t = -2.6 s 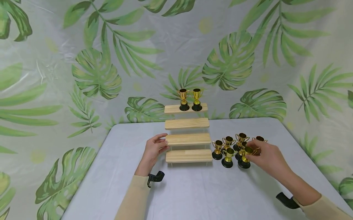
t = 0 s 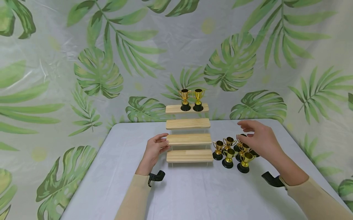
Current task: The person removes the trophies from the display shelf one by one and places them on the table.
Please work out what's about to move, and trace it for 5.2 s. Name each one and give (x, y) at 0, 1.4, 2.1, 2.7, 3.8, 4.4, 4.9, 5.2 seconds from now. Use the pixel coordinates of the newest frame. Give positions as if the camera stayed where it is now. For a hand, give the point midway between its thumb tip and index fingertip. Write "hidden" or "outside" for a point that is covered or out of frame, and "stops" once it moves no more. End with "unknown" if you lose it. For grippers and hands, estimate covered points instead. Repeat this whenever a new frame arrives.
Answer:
small gold trophy with black base: (198, 100) (198, 100) (198, 100) (198, 100) (200, 101) (209, 107) (220, 116) (225, 122)
right hand: (239, 130) (219, 109) (209, 95) (204, 90) (200, 94) (208, 100) (220, 109) (225, 115)

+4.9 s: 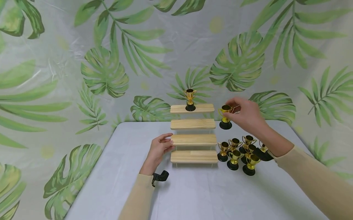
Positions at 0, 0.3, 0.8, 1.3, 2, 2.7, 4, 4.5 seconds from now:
small gold trophy with black base: (226, 117) (231, 124) (237, 137) (240, 150) (238, 166) (239, 173) (240, 176) (240, 176)
right hand: (226, 110) (231, 116) (236, 130) (239, 143) (239, 159) (240, 166) (242, 165) (243, 163)

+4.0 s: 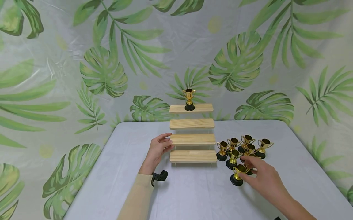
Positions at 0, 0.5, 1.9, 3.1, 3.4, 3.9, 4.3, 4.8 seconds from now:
right hand: (241, 164) (242, 162) (229, 126) (204, 97) (198, 94) (192, 90) (188, 91) (189, 93)

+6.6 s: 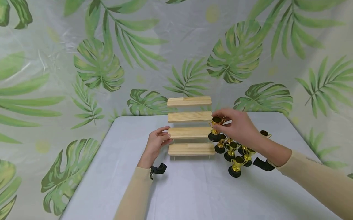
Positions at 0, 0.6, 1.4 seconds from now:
small copper-gold trophy with black base: (215, 129) (218, 145) (216, 161)
right hand: (214, 122) (217, 140) (215, 157)

